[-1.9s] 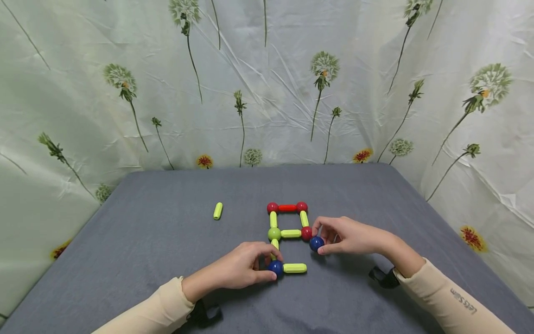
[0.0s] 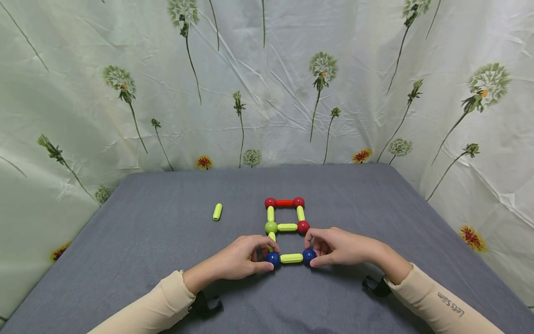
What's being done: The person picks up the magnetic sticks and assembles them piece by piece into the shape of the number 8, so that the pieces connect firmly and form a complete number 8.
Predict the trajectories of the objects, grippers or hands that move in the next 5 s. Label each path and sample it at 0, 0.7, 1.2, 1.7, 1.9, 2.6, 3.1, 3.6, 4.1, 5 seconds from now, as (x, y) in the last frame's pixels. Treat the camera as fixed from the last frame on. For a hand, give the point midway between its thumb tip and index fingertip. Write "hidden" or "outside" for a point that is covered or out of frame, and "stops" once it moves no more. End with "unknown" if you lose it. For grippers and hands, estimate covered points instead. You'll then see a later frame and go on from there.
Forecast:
yellow-green magnetic stick: (218, 212) (218, 212) (218, 212) (218, 212) (218, 212) (218, 212) (219, 212) (219, 212) (220, 212) (252, 217)
left hand: (275, 264) (274, 263) (267, 251) (247, 225) (236, 216) (214, 205) (216, 206) (219, 209) (219, 210) (250, 215)
right hand: (307, 258) (308, 259) (311, 249) (313, 236) (313, 234) (310, 231) stops

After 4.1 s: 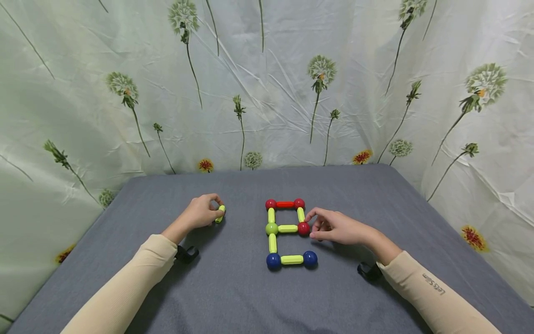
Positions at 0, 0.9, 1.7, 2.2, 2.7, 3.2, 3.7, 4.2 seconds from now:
yellow-green magnetic stick: (220, 213) (250, 218) (281, 233) (293, 236) (303, 240) (307, 240) (311, 241) hidden
left hand: (220, 212) (250, 216) (279, 231) (290, 233) (300, 237) (304, 238) (306, 238) unknown

